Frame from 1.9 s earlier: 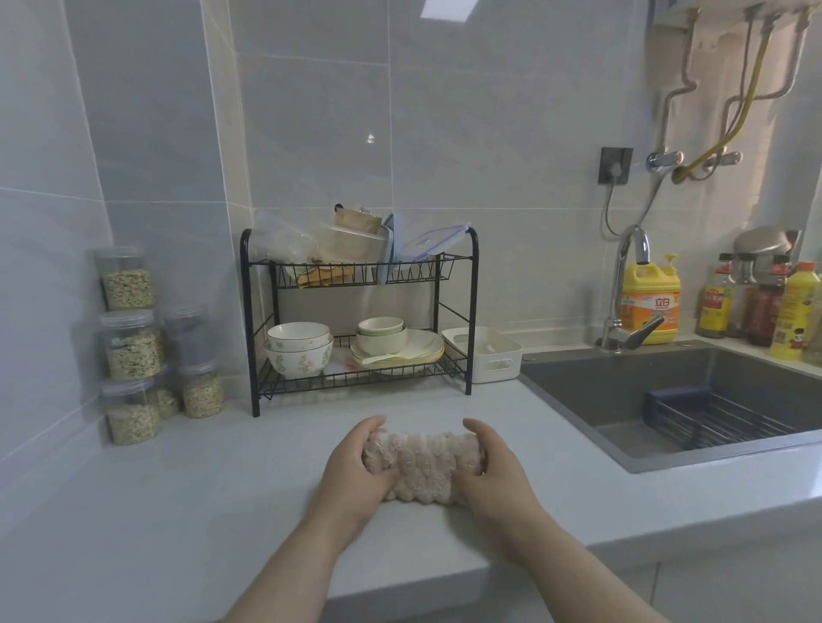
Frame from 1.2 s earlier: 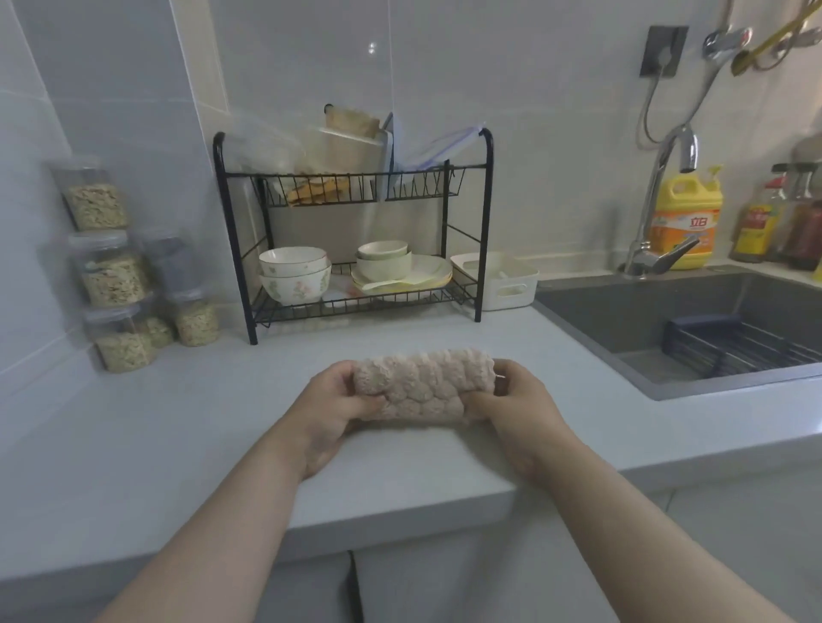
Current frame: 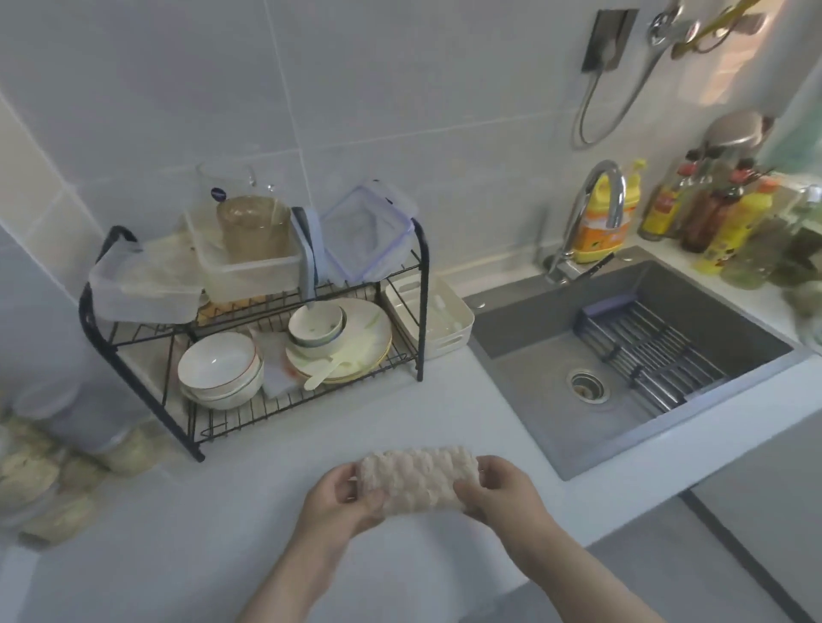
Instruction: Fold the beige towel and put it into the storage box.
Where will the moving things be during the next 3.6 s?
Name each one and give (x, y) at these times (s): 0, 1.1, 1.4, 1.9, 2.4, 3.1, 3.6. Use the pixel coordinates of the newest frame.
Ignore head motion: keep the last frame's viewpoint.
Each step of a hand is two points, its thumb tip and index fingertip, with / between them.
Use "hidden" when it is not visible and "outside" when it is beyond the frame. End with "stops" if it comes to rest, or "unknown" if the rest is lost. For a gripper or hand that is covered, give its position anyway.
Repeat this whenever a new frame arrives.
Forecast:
folded beige towel: (417, 479) outside outside outside outside outside outside
left hand: (387, 496)/(376, 472) outside outside outside outside outside outside
right hand: (457, 492)/(459, 486) outside outside outside outside outside outside

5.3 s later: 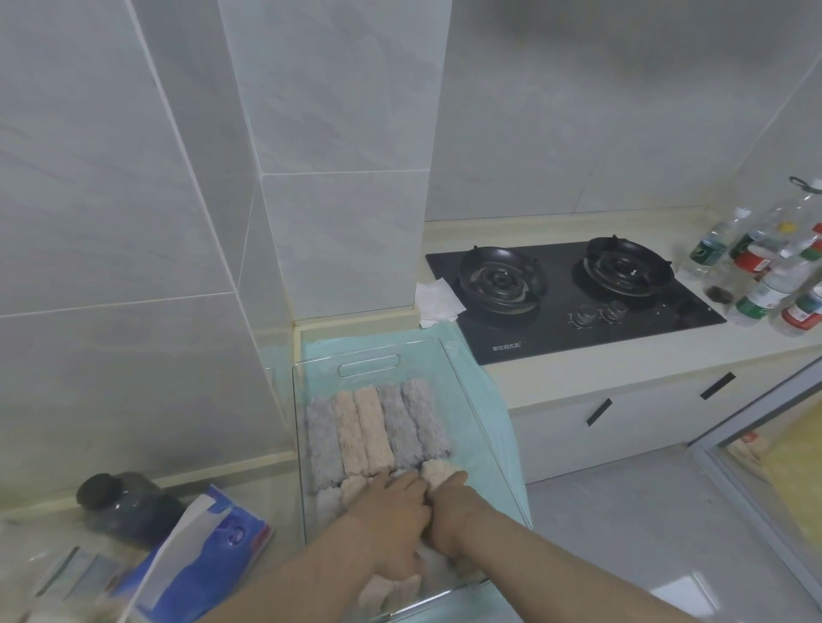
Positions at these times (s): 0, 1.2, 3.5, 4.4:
folded beige towel: (448, 514) (460, 523) (475, 524) (470, 507)
left hand: (419, 552)/(419, 512) (391, 535)/(375, 487) (398, 546)/(398, 541) (367, 569)/(366, 529)
right hand: (434, 525)/(465, 469) (436, 496)/(428, 485) (446, 515)/(414, 474) (437, 521)/(401, 510)

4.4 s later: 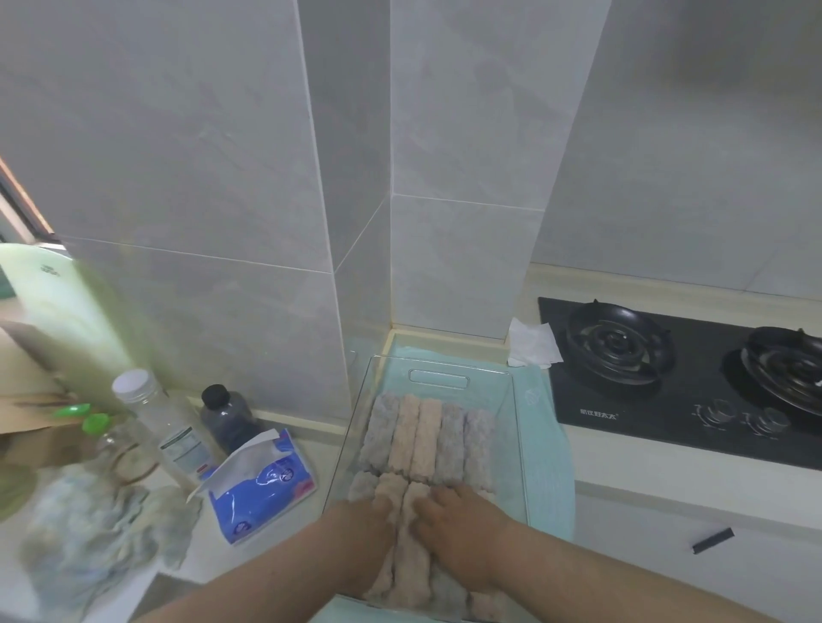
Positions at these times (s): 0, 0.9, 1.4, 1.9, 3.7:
left hand: (369, 554)/(383, 521) (368, 552)/(365, 531) outside (435, 440)/(415, 417) (398, 470)/(392, 463)
right hand: (449, 547)/(421, 521) (418, 535)/(368, 514) (419, 537)/(394, 529) (450, 435)/(465, 422) (447, 498)/(449, 478)

